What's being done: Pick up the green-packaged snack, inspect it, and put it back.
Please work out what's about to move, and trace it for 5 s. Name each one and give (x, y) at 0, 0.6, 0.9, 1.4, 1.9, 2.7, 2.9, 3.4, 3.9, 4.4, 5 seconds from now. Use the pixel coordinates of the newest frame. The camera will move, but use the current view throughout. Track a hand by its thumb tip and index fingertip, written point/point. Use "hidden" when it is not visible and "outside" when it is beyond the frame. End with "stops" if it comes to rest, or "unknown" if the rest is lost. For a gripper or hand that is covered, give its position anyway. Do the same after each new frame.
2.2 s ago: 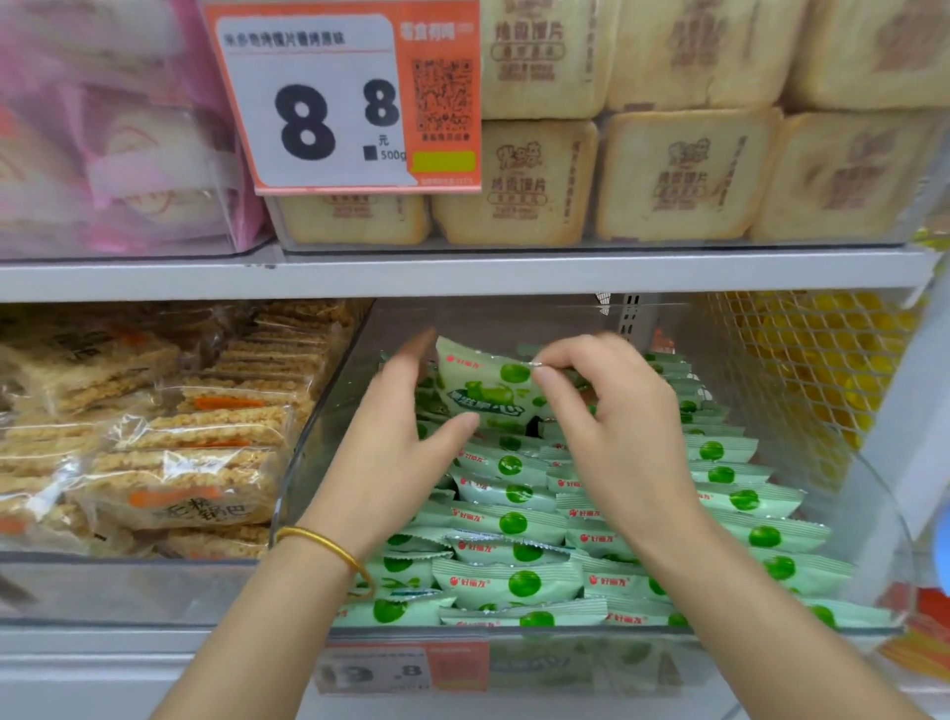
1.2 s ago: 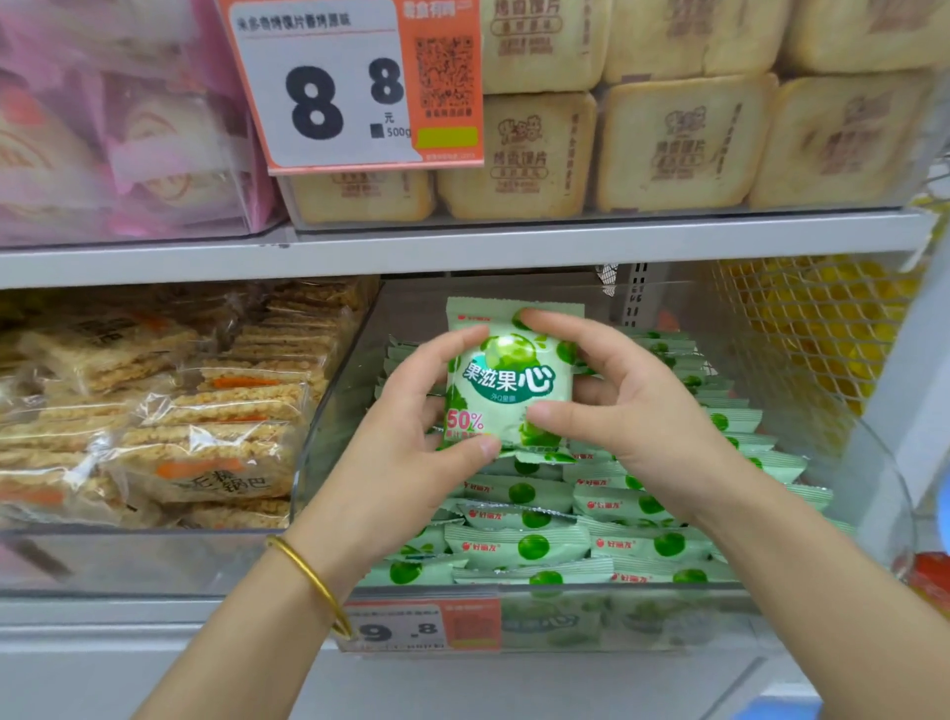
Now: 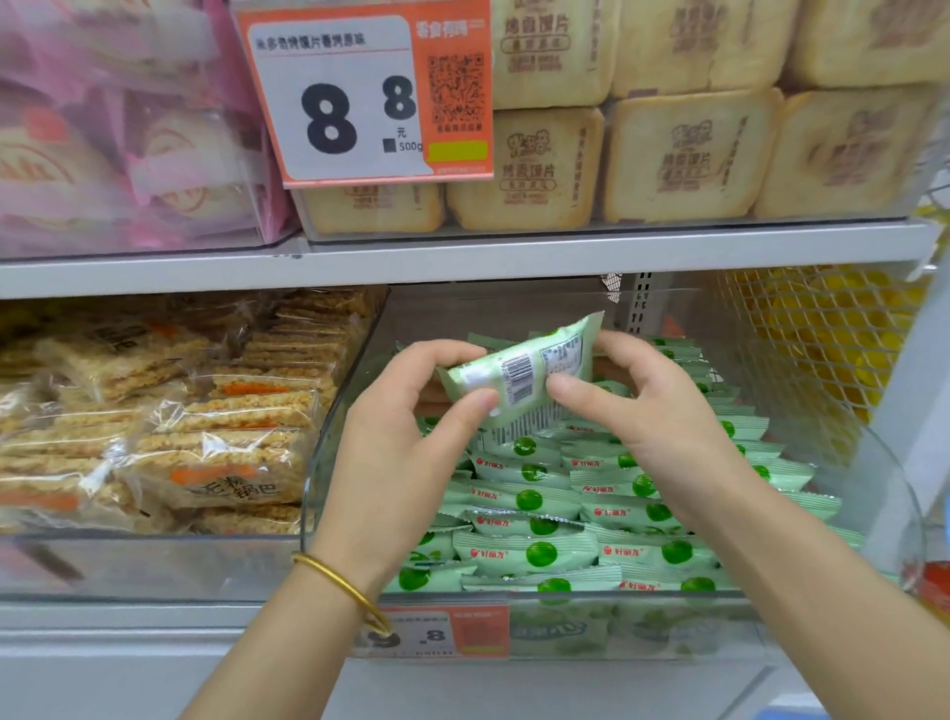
green candy packet: (522, 383) (530, 393) (519, 400) (533, 355) (514, 385) (508, 409) (509, 411) (509, 411) hidden hidden hidden
green candy packet: hidden hidden hidden hidden hidden (498, 385) (498, 385) (501, 389) (520, 355) (539, 390) (531, 390)
left hand: (490, 390)/(495, 360) (505, 413)/(484, 348) (464, 364)/(425, 312) (444, 391)/(467, 363) (460, 415)/(471, 385) (488, 396)/(495, 371) (489, 399)/(494, 371) (487, 401)/(496, 384) (511, 386)/(481, 313) (523, 408)/(479, 310) (531, 451)/(515, 315)
right hand: (538, 379)/(547, 334) (547, 377)/(546, 348) (594, 355)/(566, 332) (549, 344)/(581, 361) (514, 359)/(497, 346) (516, 397)/(518, 395) (520, 384)/(526, 393) (548, 380)/(536, 377) (566, 328)/(573, 337) (565, 408)/(563, 303) (559, 426)/(554, 312)

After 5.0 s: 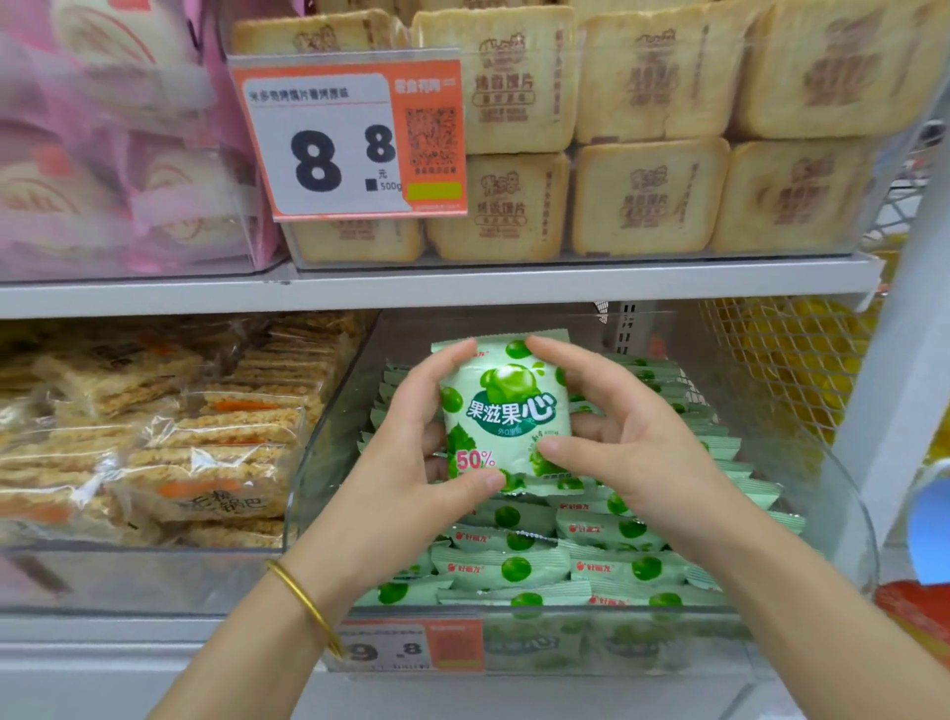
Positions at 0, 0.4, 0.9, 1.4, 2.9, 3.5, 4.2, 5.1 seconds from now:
green candy packet: (505, 411) (514, 396) (489, 391) (526, 407) (523, 358) (485, 387) (496, 407) (493, 409)
left hand: (506, 469)/(490, 340) (496, 446)/(483, 350) (496, 436)/(497, 358) (521, 459)/(516, 367) (489, 426)/(481, 385) (461, 423)/(460, 402) (485, 417)/(487, 368) (487, 419)/(490, 380)
right hand: (533, 445)/(526, 337) (540, 423)/(540, 328) (556, 408)/(536, 386) (541, 419)/(543, 353) (535, 348)/(546, 330) (485, 402)/(495, 376) (494, 409)/(497, 390) (518, 372)/(514, 374)

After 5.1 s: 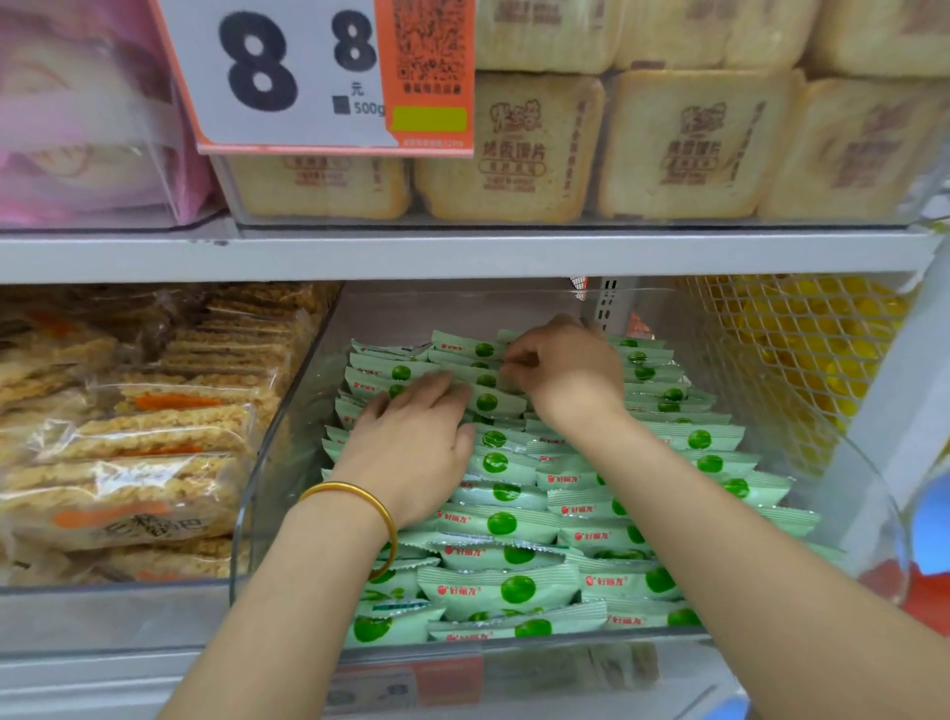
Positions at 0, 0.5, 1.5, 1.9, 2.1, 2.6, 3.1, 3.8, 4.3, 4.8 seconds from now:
green candy packet: (475, 376) (475, 376) (485, 352) (503, 357) (524, 377) (481, 426) (520, 419) (515, 420) (517, 404) (500, 396)
left hand: (473, 409)/(473, 364) (469, 412)/(478, 364) (453, 394)/(438, 345) (448, 391)/(438, 356) (416, 389)/(412, 315) (439, 439)/(428, 342) (509, 490)/(501, 350) (505, 492)/(499, 350) (500, 467)/(493, 355) (515, 472)/(489, 348)
right hand: (505, 355)/(499, 356) (499, 361)/(490, 366) (521, 333)/(519, 335) (540, 344)/(553, 345) (568, 355)/(583, 356) (533, 389)/(519, 315) (569, 375)/(546, 333) (565, 382)/(540, 337) (565, 381)/(549, 327) (529, 415)/(547, 304)

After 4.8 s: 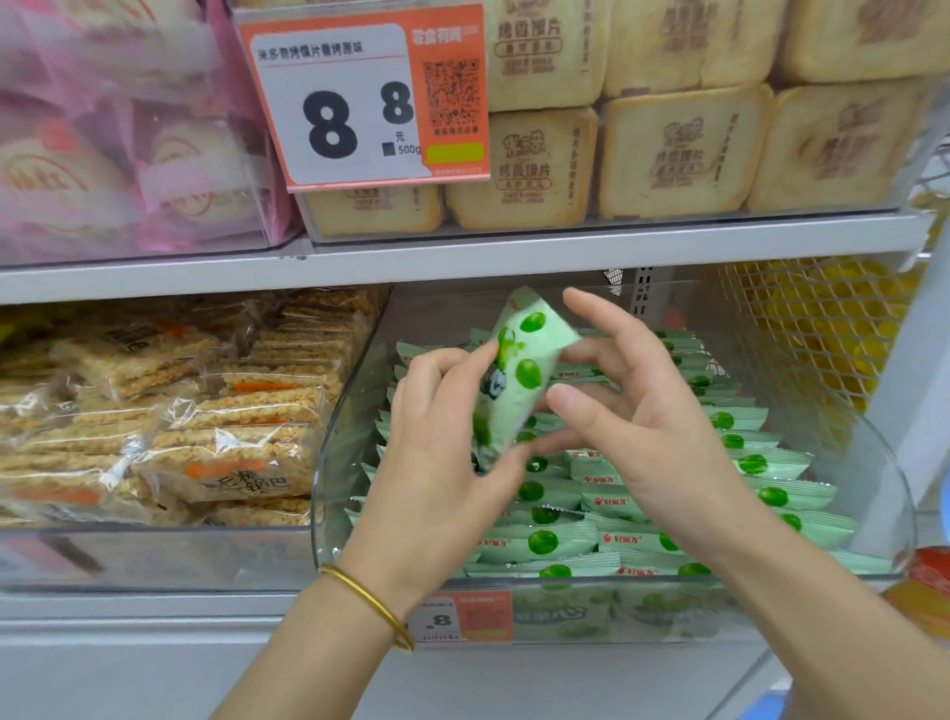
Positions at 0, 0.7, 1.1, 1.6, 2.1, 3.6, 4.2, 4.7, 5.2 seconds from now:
green candy packet: (520, 371) (536, 379) (539, 401) (576, 336) (561, 325) (520, 371) hidden hidden hidden
green candy packet: hidden hidden hidden hidden hidden (497, 341) (515, 328) (563, 406) (543, 391)
left hand: (537, 440)/(513, 335) (522, 435)/(519, 332) (470, 391)/(481, 371) (458, 371)/(494, 334) (488, 370)/(495, 363) (501, 369)/(503, 339) (491, 366)/(471, 330) (523, 414)/(561, 356) (539, 463)/(520, 328)
right hand: (546, 389)/(558, 295) (565, 380)/(559, 329) (585, 404)/(579, 315) (605, 336)/(615, 343) (579, 305)/(587, 288) (518, 335)/(518, 338) (530, 307)/(530, 306) (593, 345)/(589, 319) (584, 386)/(569, 321)

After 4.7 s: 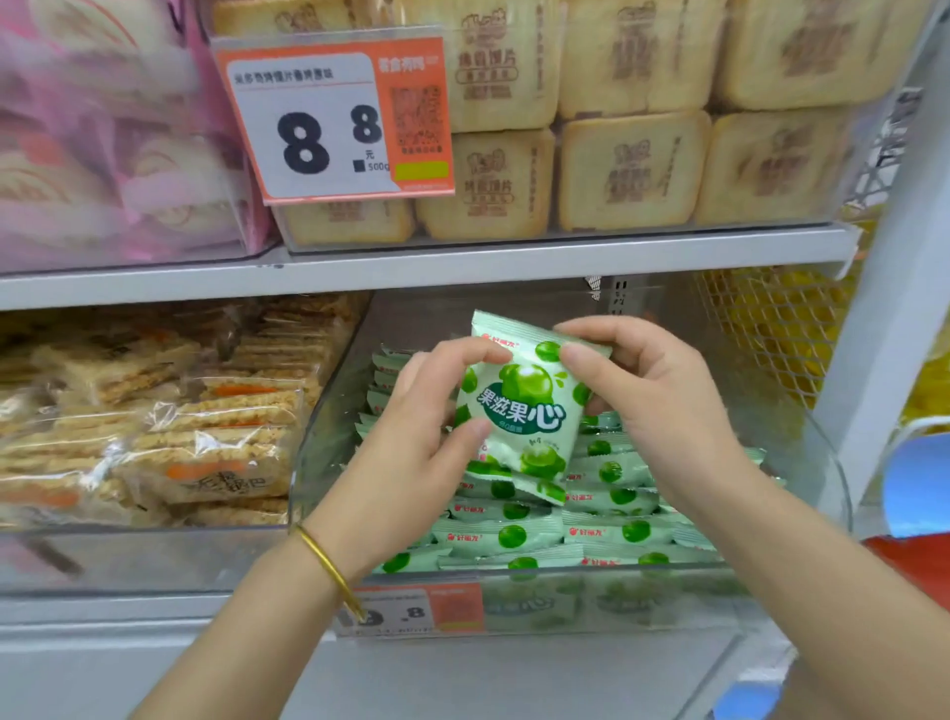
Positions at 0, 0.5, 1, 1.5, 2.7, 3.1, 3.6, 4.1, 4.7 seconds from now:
green candy packet: (525, 405) (508, 392) (510, 395) (501, 385) (506, 385) (539, 334) (489, 341) (482, 354) (492, 369)
left hand: (492, 414)/(523, 359) (505, 460)/(488, 333) (496, 458)/(491, 338) (543, 461)/(504, 340) (451, 385)/(472, 375) (444, 359)/(454, 332) (465, 380)/(458, 352) (464, 376)/(452, 341) (477, 374)/(475, 341)
right hand: (557, 348)/(553, 324) (549, 387)/(533, 326) (547, 401)/(536, 325) (523, 412)/(554, 304) (578, 393)/(549, 347) (557, 343)/(575, 344) (505, 326)/(498, 312) (488, 348)/(478, 339) (505, 359)/(497, 352)

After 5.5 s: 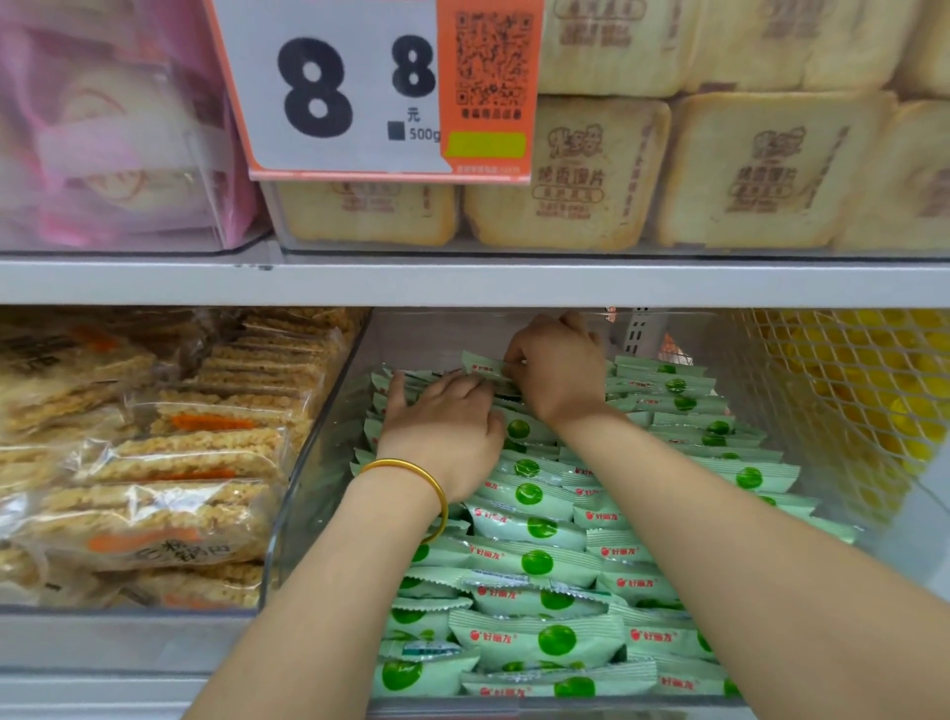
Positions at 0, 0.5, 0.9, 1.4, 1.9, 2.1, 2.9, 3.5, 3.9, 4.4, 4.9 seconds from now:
green candy packet: (488, 368) (518, 347) (586, 444) (588, 472) (585, 477) (580, 444) (573, 423) (573, 441) (578, 453) (574, 343) (504, 354)
left hand: (495, 400)/(494, 376) (484, 374)/(463, 335) (574, 454)/(568, 387) (593, 541)/(592, 398) (584, 562)/(596, 400) (526, 507)/(561, 420) (559, 448)/(573, 382) (539, 467)/(499, 375) (514, 419)/(498, 404) (482, 385)/(500, 336) (485, 389)/(479, 374)
right hand: (513, 353)/(509, 356) (537, 323)/(534, 327) (648, 403)/(650, 351) (640, 433)/(616, 392) (633, 429)/(608, 390) (615, 426)/(626, 337) (609, 414)/(624, 349) (605, 444)/(623, 412) (633, 471)/(626, 364) (586, 342)/(608, 364) (524, 347)/(521, 316)

